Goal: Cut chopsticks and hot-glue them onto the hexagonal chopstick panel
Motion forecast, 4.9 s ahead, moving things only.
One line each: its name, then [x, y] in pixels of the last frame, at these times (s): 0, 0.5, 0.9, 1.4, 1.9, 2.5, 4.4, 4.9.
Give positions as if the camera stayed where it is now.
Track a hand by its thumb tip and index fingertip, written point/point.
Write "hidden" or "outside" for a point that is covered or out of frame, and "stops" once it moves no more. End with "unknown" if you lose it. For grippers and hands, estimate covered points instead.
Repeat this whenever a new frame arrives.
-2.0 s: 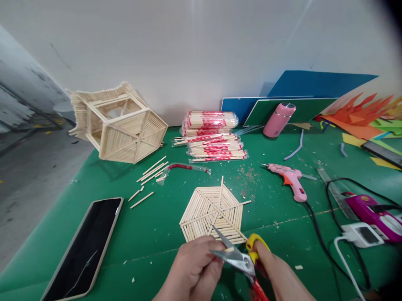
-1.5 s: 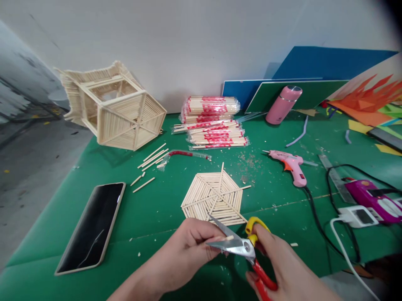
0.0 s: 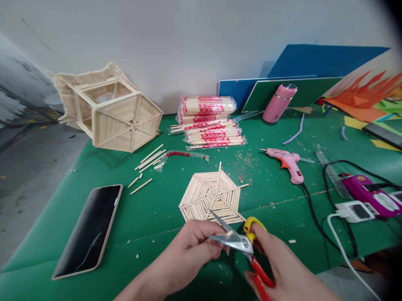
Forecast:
scissors with red and yellow handles: [247, 246] [246, 250] [247, 255] [250, 243] [281, 193] [251, 227] [239, 249] [241, 252]
wooden chopstick piece: [226, 235] [224, 241] [226, 247] [223, 227] [217, 222] [218, 214] [210, 232] [218, 235]
left hand: [231, 243]/[232, 261] [218, 261]/[222, 269] [229, 247]/[228, 278] [220, 226]/[217, 248] [221, 218]/[220, 236] [221, 215]/[224, 226] [210, 233]/[217, 249] [211, 245]/[219, 258]
right hand: [250, 273]/[243, 246] [248, 287]/[241, 233] [247, 297]/[237, 241] [258, 283]/[251, 239] [276, 198]/[285, 186] [253, 253]/[251, 219] [241, 290]/[234, 249] [240, 294]/[233, 250]

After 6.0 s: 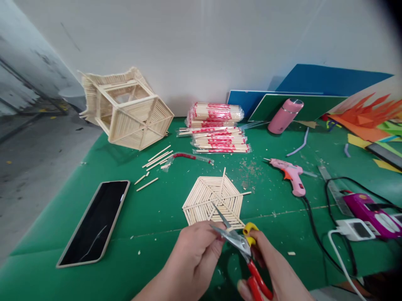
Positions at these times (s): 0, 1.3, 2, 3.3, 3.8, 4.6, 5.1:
scissors with red and yellow handles: [246, 247] [246, 258] hidden [280, 198] stops
wooden chopstick piece: [226, 232] [226, 243] [195, 247] [223, 234] [217, 233] [219, 233] [227, 232]
left hand: [222, 236]/[235, 245] [231, 248]/[239, 264] [210, 218]/[214, 220] [199, 243]/[208, 231] [203, 241]/[206, 237] [203, 241]/[208, 236] [205, 240]/[210, 237]
right hand: [247, 280]/[240, 237] [250, 268]/[244, 247] unknown

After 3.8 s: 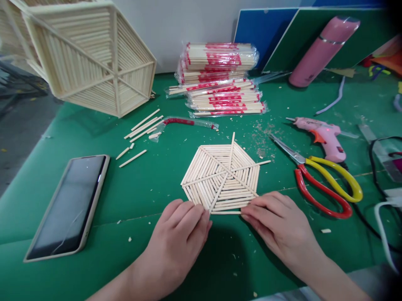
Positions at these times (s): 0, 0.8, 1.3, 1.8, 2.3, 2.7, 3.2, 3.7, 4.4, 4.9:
wooden chopstick piece: [226, 212] [229, 213] [240, 211] [240, 208] [239, 209] [237, 209] [237, 209] [239, 208] stops
left hand: [209, 224]/[213, 218] [208, 224]/[214, 216] [211, 224]/[218, 217] [211, 221]/[218, 218] [213, 221]/[217, 221] [211, 215]/[211, 220] [214, 218]/[212, 226] [208, 222]/[219, 212] [213, 220]/[219, 212] [221, 224]/[225, 215]
right hand: [248, 217]/[241, 213] [247, 215]/[242, 213] [275, 214]/[268, 210] [275, 210]/[268, 205] [272, 211]/[268, 207] [272, 212]/[268, 208] [273, 213]/[267, 207] [274, 209]/[266, 204] [273, 211]/[267, 206] [274, 210]/[268, 207]

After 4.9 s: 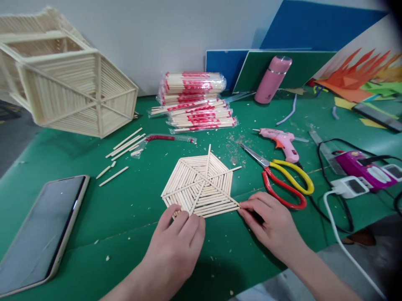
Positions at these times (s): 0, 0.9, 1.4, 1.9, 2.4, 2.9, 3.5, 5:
pink hot glue gun: [283, 140] [282, 140] [307, 130] [265, 221] [250, 222] [246, 225] [272, 179] [250, 210]
wooden chopstick piece: [215, 213] [219, 214] [221, 234] [209, 238] [205, 228] [205, 231] [209, 227] [202, 222]
left hand: [196, 229]/[202, 221] [194, 225]/[201, 227] [197, 241]/[199, 247] [184, 246]/[193, 247] [187, 238]/[192, 243] [187, 242]/[192, 247] [187, 220]/[185, 228] [182, 225]/[186, 223]
right hand: [245, 211]/[240, 209] [284, 143]/[288, 140] [297, 147]/[294, 144] [265, 246]/[255, 234] [256, 248]/[243, 231] [252, 252]/[243, 239] [261, 201]/[261, 194] [249, 235]/[241, 222]

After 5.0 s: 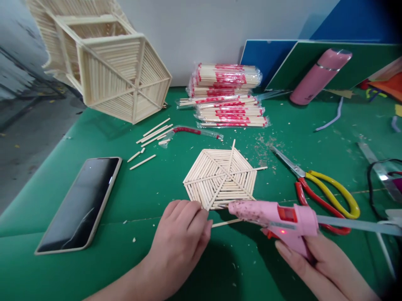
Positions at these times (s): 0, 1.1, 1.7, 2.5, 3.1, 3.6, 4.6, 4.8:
pink hot glue gun: [283, 222] [269, 228] [269, 229] [275, 229] [282, 230] [287, 231] [301, 233] [307, 233]
right hand: [280, 249]/[270, 231] [269, 253]/[261, 238] [269, 254]/[259, 236] [273, 253]/[265, 236] [279, 255]/[271, 238] [285, 257]/[276, 239] [300, 260]/[290, 240] [304, 261]/[294, 248]

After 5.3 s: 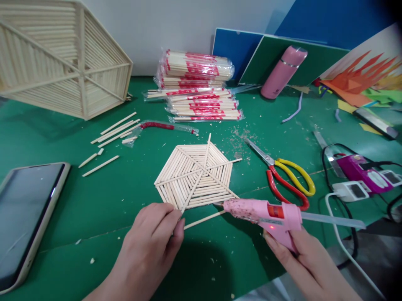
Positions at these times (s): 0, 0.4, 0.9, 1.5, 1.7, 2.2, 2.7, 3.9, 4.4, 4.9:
pink hot glue gun: [272, 218] [280, 218] [286, 218] [290, 218] [294, 218] [299, 221] [301, 229] [310, 189] [286, 155] [290, 158]
left hand: [181, 223]/[184, 218] [181, 223]/[183, 218] [182, 223]/[183, 217] [181, 223]/[182, 216] [181, 223]/[182, 217] [181, 223]/[182, 216] [181, 223]/[182, 216] [181, 222]/[183, 213] [190, 233]/[194, 234] [185, 228]/[191, 237]
right hand: [273, 244]/[263, 231] [280, 244]/[271, 232] [284, 246]/[279, 240] [287, 244]/[282, 238] [290, 242]/[285, 235] [293, 244]/[286, 233] [298, 256]/[289, 237] [295, 209]/[298, 210] [293, 167]/[306, 158] [211, 224]/[208, 228]

